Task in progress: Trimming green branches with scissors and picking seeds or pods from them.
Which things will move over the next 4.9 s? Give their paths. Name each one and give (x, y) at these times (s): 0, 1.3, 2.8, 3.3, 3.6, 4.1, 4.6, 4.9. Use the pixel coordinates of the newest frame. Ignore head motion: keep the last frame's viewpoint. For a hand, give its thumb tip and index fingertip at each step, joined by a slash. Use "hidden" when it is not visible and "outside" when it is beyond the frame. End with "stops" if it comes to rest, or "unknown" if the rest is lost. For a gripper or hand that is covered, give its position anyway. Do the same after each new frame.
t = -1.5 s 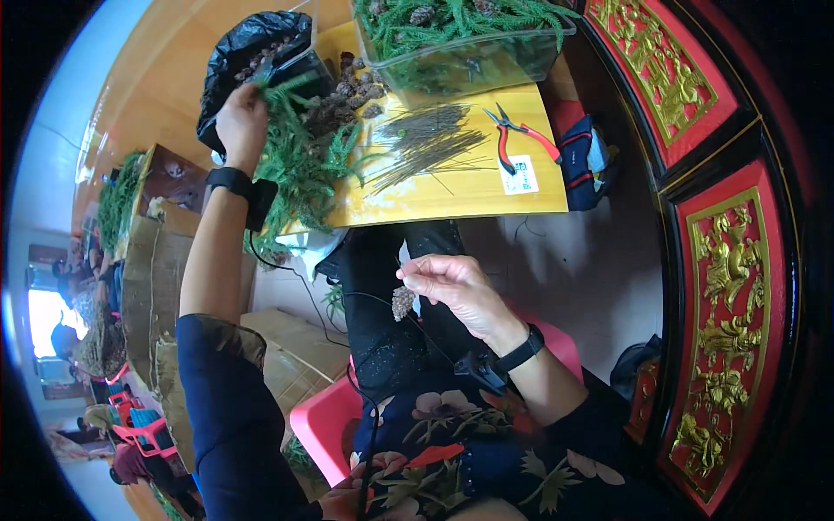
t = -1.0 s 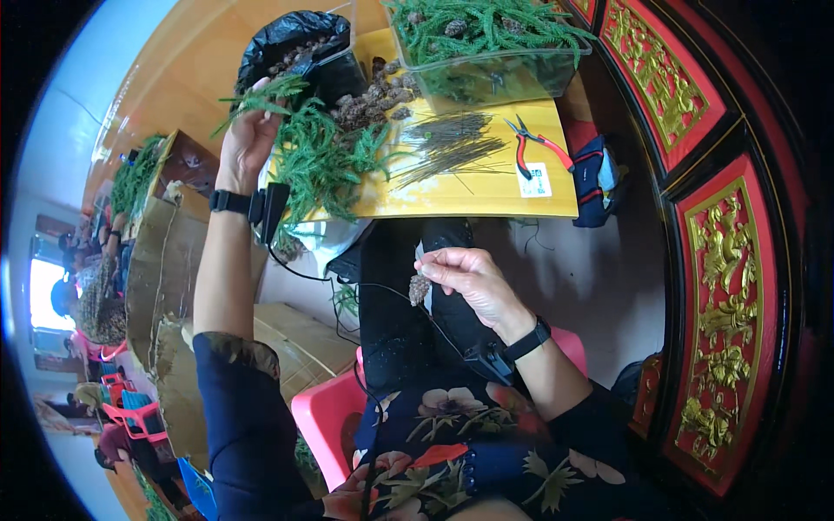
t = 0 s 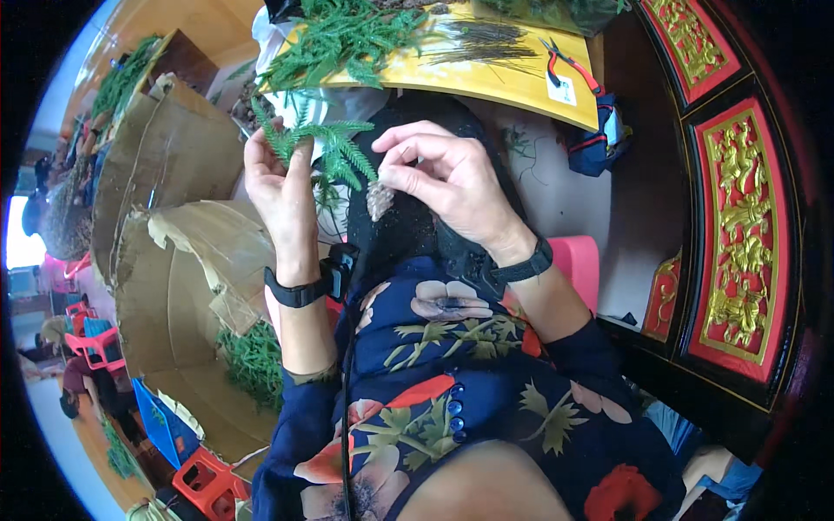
small brown pine cone on wire: (379, 199) (415, 180) (433, 170) (399, 211) (421, 222) (418, 207) (420, 206) (416, 195)
green fir sprig: (313, 138) (360, 145) (370, 160) (376, 149) (393, 169) (387, 168) (397, 163) (402, 170)
left hand: (307, 138)/(286, 119) (322, 155)/(304, 126) (331, 151)/(335, 143) (347, 157)/(346, 138) (338, 153)/(321, 120) (380, 174)/(377, 166) (387, 171)/(384, 159) (389, 166)/(394, 155)
right hand: (390, 175)/(387, 175) (427, 152)/(431, 147) (447, 139)/(434, 144) (398, 186)/(402, 182) (415, 199)/(421, 190) (417, 182)/(421, 178) (427, 178)/(432, 174) (423, 169)/(435, 167)

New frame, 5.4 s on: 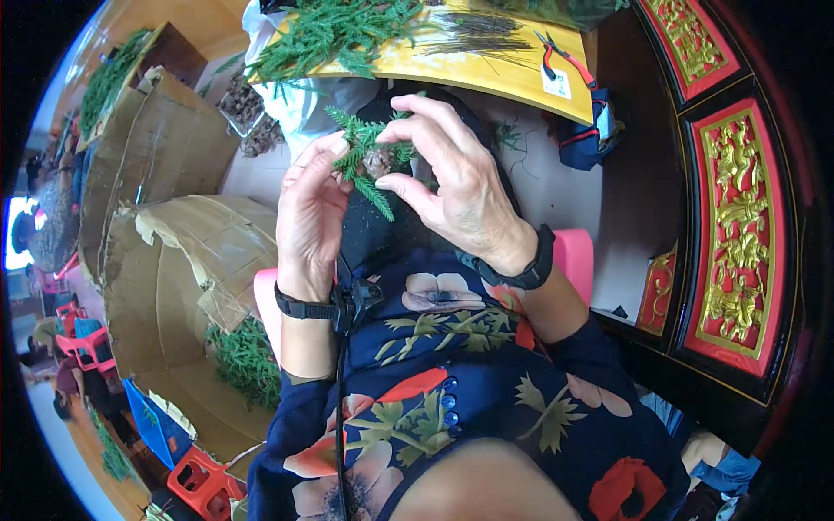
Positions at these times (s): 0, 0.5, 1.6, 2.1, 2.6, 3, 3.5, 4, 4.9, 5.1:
small brown pine cone on wire: (378, 162) (367, 164) (388, 159) (377, 157) (386, 169) (392, 178) (400, 189) (400, 208) hidden hidden
green fir sprig: (365, 154) (360, 143) (368, 134) (368, 135) (391, 124) (413, 156) (426, 190) (426, 214) (416, 192) (415, 178)
left hand: (329, 147)/(343, 131) (325, 148)/(335, 131) (364, 155)/(359, 141) (359, 151)/(357, 143) (389, 156)/(387, 144) (397, 157)/(397, 144) (394, 163)/(399, 155) (406, 177)/(412, 175) (402, 163)/(399, 158) (394, 152)/(394, 149)
right hand: (388, 188)/(390, 147) (376, 187)/(388, 148) (393, 175)/(400, 151) (389, 176)/(396, 152) (406, 141)/(410, 126) (415, 138)/(415, 131) (419, 145)/(416, 140) (424, 164)/(421, 159) (437, 137)/(443, 130) (533, 56)/(562, 51)

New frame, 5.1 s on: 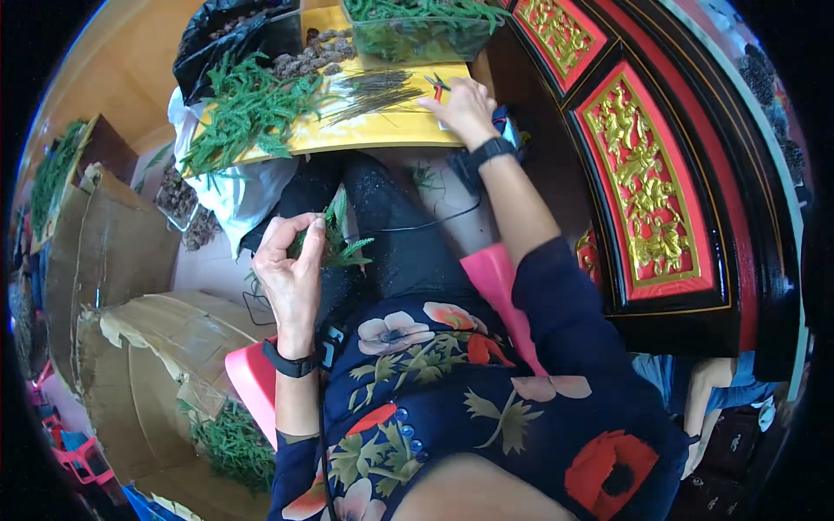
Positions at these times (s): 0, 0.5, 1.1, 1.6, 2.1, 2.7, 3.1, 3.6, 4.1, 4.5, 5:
small brown pine cone on wire: hidden hidden (279, 265) (268, 276) (251, 302) (255, 283) (259, 274) (256, 282) (247, 281) (248, 251) (249, 282)
green fir sprig: (339, 242) (329, 237) (308, 263) (298, 285) (277, 318) (282, 290) (289, 280) (285, 287) (275, 290) (268, 248) (279, 288)
red and black needle-nose pliers: (440, 87) (448, 87) (308, 185) (275, 201) (250, 236) (252, 205) (258, 198) (263, 199) (261, 206) (266, 199) (247, 209)
left hand: (316, 225)/(316, 221) (305, 219)/(307, 213) (271, 229)/(274, 225) (252, 240)/(267, 224) (239, 275)/(256, 246) (239, 250)/(247, 233) (235, 237)/(246, 234) (240, 248)/(250, 237) (233, 242)/(249, 228) (233, 221)/(231, 216) (236, 240)/(246, 224)
right hand: (422, 101)/(448, 88) (454, 100)/(466, 91) (346, 176)/(319, 157) (338, 179)/(287, 164) (308, 199)/(253, 186) (309, 180)/(265, 163) (313, 183)/(273, 162) (319, 185)/(275, 163) (305, 195)/(291, 168) (304, 198)/(308, 168) (291, 189)/(253, 161)

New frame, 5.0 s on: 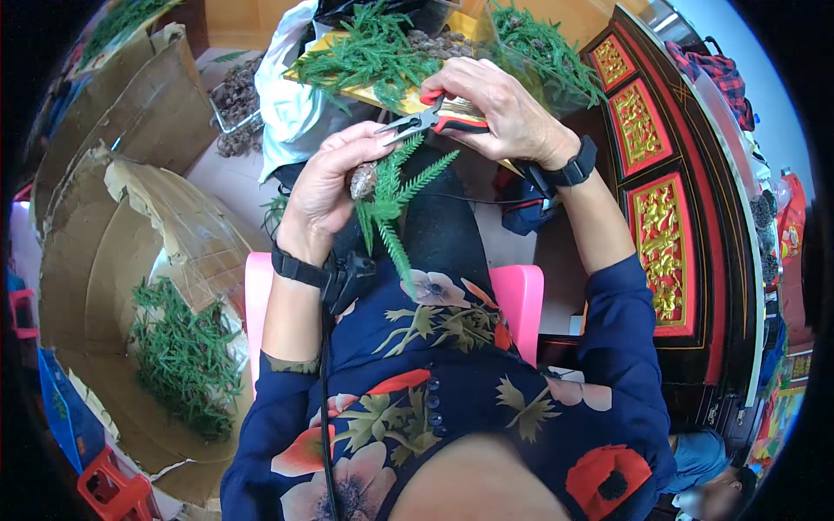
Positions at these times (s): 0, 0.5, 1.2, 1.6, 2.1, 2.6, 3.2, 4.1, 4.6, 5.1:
small brown pine cone on wire: (364, 180) (373, 164) (368, 181) (378, 172) (374, 159) (376, 156) hidden hidden hidden (365, 163)
green fir sprig: (390, 199) (396, 169) (391, 199) (402, 184) (393, 159) (394, 156) (388, 154) (379, 168) (386, 172) (383, 174)
red and black needle-nose pliers: (433, 119) (427, 127) (440, 123) (441, 123) (428, 133) (425, 139) (432, 146) (424, 140) (421, 146) (417, 143)
left hand: (380, 137)/(394, 132) (383, 132)/(381, 125) (391, 142)/(396, 136) (395, 136)/(399, 133) (373, 121)/(375, 119) (373, 119)/(374, 116) (371, 130)/(367, 125) stops
right hand: (444, 131)/(431, 91) (442, 149)/(451, 130) (453, 137)/(443, 101) (454, 141)/(456, 117) (433, 154)/(451, 146) (429, 163)/(443, 155) (431, 167)/(444, 160) (432, 161)/(451, 154) (428, 168)/(444, 160) (426, 163)/(443, 151)

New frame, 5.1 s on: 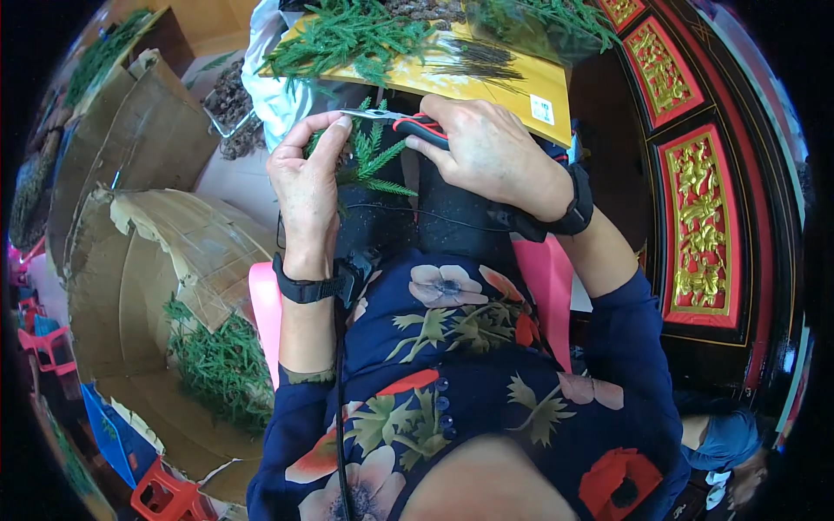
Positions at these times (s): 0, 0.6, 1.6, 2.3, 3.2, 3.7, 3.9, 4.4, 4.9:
small brown pine cone on wire: (345, 155) (340, 156) (323, 144) (328, 147) (319, 155) (321, 165) (332, 169) (334, 164) (328, 158)
green fir sprig: (367, 164) (369, 160) (351, 141) (358, 146) (352, 161) (354, 181) (364, 191) (362, 186) (358, 167)
red and black needle-nose pliers: (401, 121) (396, 108) (385, 100) (388, 110) (389, 106) (400, 107) (395, 115) (391, 114) (399, 109)
left hand: (343, 120)/(343, 114) (342, 122)/(348, 115) (321, 112)/(324, 99) (326, 117)/(330, 102) (318, 119)/(328, 103) (324, 127)/(333, 119) (341, 133)/(350, 130) (343, 131)/(354, 123) (332, 126)/(338, 113)
right hand: (414, 144)/(435, 125) (420, 125)/(432, 104) (412, 130)/(416, 111) (413, 142)/(417, 127) (409, 130)/(426, 98) (418, 136)/(418, 102) (416, 136)/(415, 103) (413, 135)/(418, 110) (420, 131)/(426, 107)

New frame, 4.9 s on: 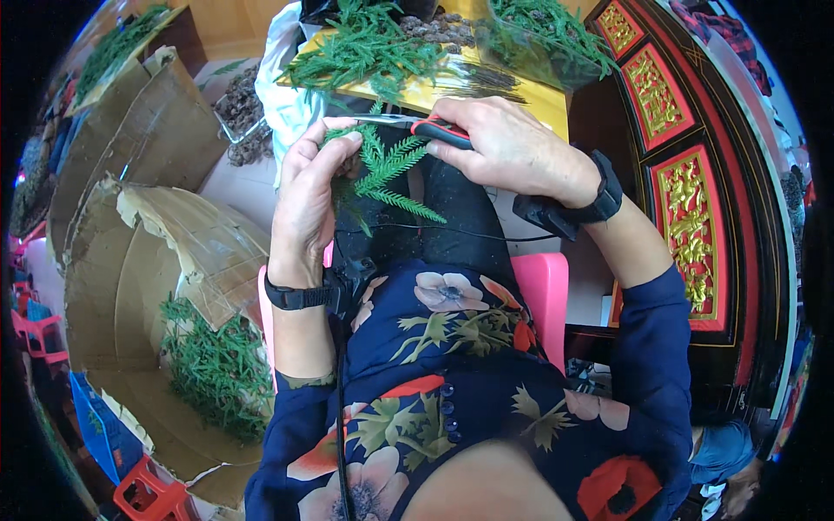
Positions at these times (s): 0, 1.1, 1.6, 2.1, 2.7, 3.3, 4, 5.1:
green fir sprig: (378, 176) (387, 165) (384, 152) (386, 170) (386, 119) (512, 16) hidden hidden
red and black needle-nose pliers: (417, 125) (412, 127) (417, 121) (420, 126) (439, 104) (536, 20) (553, 108) (545, 112)
left hand: (357, 135)/(362, 124) (358, 135)/(365, 126) (365, 130)/(361, 121) (367, 151)/(367, 123) (387, 142)/(350, 95) (383, 158)/(343, 119) (390, 156)/(356, 115) (405, 167)/(376, 127)
right hand: (436, 146)/(441, 126) (435, 151)/(438, 132) (445, 144)/(449, 121) (447, 144)/(448, 129) (457, 126)/(460, 117) (535, 30)/(549, 32) (539, 114)/(557, 121) (490, 94)/(492, 92)

